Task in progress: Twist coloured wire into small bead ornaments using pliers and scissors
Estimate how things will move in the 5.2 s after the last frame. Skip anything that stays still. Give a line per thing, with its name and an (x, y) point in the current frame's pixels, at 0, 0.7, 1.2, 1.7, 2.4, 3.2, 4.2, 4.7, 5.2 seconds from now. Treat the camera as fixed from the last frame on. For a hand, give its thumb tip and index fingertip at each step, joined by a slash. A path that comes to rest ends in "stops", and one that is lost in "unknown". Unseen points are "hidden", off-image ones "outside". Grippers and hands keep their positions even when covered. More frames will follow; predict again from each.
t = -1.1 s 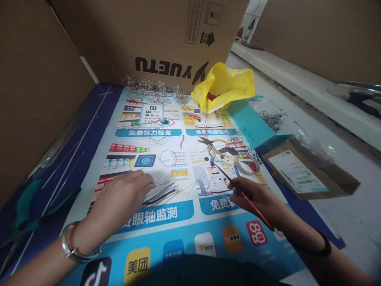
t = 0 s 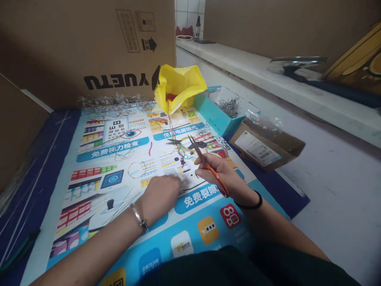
red-handled scissors: (210, 168) (207, 170) (192, 176) (181, 186) (176, 192) (169, 188) (169, 189) (170, 186) (167, 186)
bundle of straight cut wires: hidden (125, 211) (125, 211) (125, 211) (125, 211) (139, 202) (138, 209) (137, 214) (137, 214)
short straight wire piece: (186, 184) (129, 166) (120, 179) (120, 176) (127, 183) hidden hidden hidden hidden
left hand: (175, 186)/(175, 190) (128, 167)/(131, 163) (115, 185)/(120, 185) (116, 187)/(120, 190) (105, 196)/(117, 196) (127, 214)/(132, 204) (117, 221)/(130, 220) (88, 185)/(95, 190) (113, 149)/(110, 155)
right hand: (196, 172)/(197, 167) (194, 171)/(194, 167) (181, 180)/(182, 175) (171, 192)/(171, 187) (171, 198)/(174, 193) (167, 193)/(161, 187) (168, 191)/(162, 183) (175, 189)/(162, 182) (154, 164)/(150, 164)

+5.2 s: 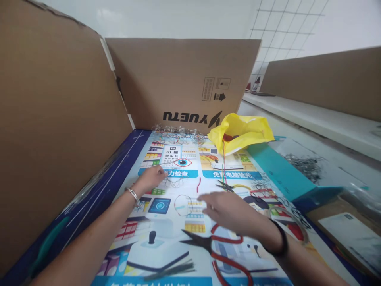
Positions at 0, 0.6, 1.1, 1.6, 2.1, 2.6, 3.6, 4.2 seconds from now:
left hand: (167, 174)/(163, 178) (165, 174)/(163, 177) (151, 171)/(157, 169) (150, 176)/(158, 176) (160, 194)/(174, 190) (160, 198)/(174, 190) (161, 182)/(170, 177) (163, 176)/(171, 171)
right hand: (208, 210)/(201, 206) (191, 176)/(188, 175) (193, 184)/(182, 184) (189, 190)/(180, 189) stops

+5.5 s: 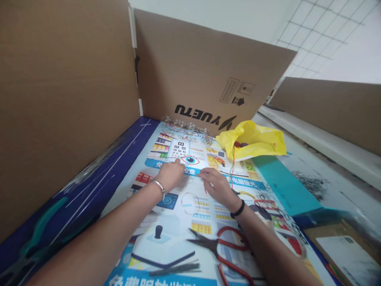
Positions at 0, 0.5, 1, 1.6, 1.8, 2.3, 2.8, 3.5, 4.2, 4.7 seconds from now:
yellow-handled pliers: (239, 195) (239, 195) (237, 193) (242, 191) (257, 182) (210, 185) (212, 183) (210, 178) (202, 175) (205, 176)
silver wire ornament frame: (187, 178) (182, 182) (182, 182) (182, 182) (182, 182) (182, 182) (182, 182) (182, 182) (186, 185) (192, 190)
right hand: (206, 179)/(197, 176) (242, 190)/(243, 195) (241, 200)/(234, 189) (240, 198)/(236, 189) (249, 184)/(253, 184) (205, 185)/(206, 182) (206, 185)/(211, 191) (209, 179)/(209, 182) (203, 178)/(204, 177) (206, 179)/(206, 178)

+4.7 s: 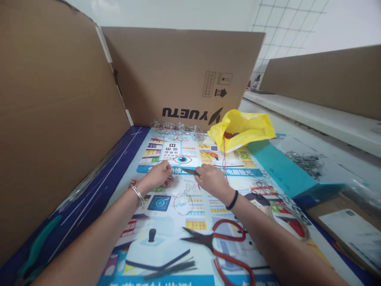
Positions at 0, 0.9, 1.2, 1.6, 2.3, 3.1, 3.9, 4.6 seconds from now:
yellow-handled pliers: (196, 172) (194, 177) (194, 178) (194, 178) (195, 178) (193, 181) (194, 181) (195, 178)
left hand: (173, 171)/(171, 172) (175, 171)/(172, 173) (176, 173)/(173, 174) (176, 173)/(174, 175) (176, 173)/(174, 176) (174, 176)/(173, 179) (175, 176)/(173, 179) (177, 173)/(176, 179)

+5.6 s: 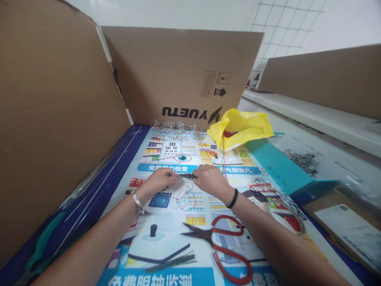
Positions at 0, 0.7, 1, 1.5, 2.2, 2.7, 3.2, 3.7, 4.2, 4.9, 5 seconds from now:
left hand: (179, 179)/(178, 180) (178, 178)/(178, 180) (177, 177)/(177, 179) (174, 171)/(175, 172) (177, 172)/(178, 173) (179, 176)/(178, 178) (178, 176)/(177, 178) (179, 175)/(178, 177) (180, 174)/(179, 175) (178, 177)/(179, 176) (177, 177)/(179, 175)

